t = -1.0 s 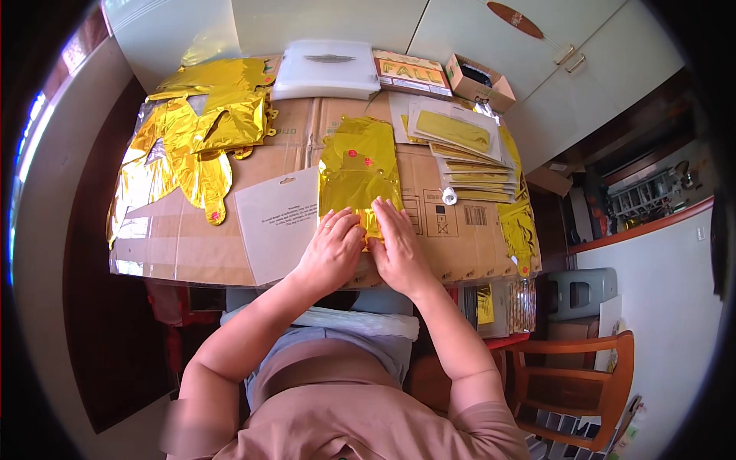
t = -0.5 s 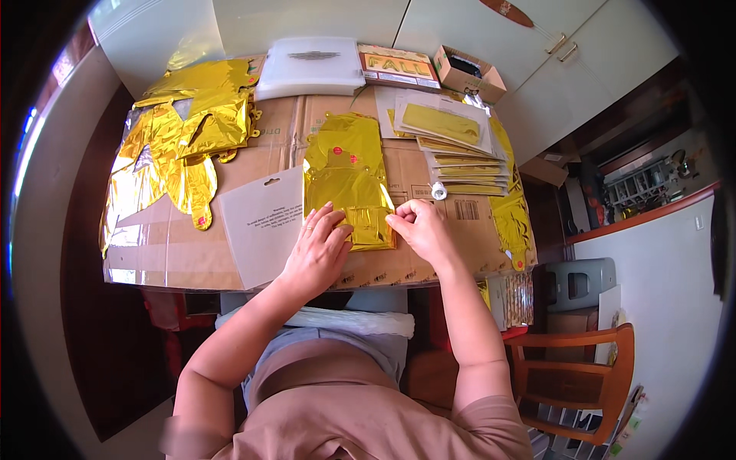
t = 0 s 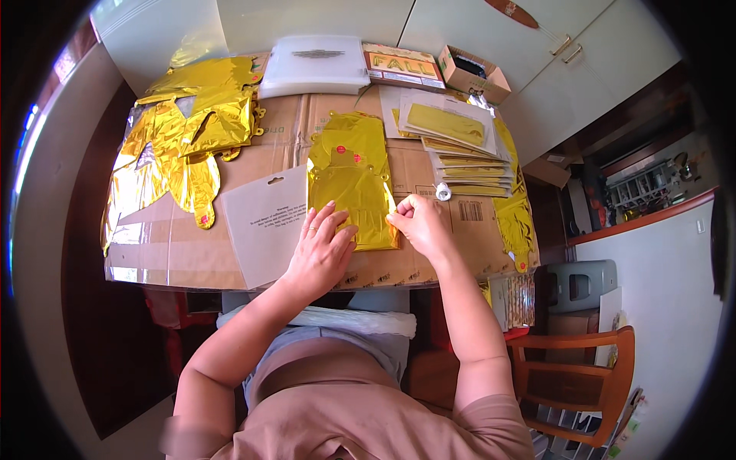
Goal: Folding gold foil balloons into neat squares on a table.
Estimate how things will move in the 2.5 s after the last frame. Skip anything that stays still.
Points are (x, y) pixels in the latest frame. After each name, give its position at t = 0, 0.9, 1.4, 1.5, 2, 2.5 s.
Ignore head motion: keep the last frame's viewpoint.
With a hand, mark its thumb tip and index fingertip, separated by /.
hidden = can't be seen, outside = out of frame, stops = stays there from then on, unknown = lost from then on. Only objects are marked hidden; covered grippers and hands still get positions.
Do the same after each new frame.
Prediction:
left hand: (349, 244)/(354, 228) (348, 238)/(352, 220) (349, 218)/(353, 202) stops
right hand: (389, 216)/(400, 214) (368, 235)/(384, 194) (382, 199)/(398, 167) (394, 153)/(402, 134) (362, 135)/(359, 107) (369, 127)/(367, 121)

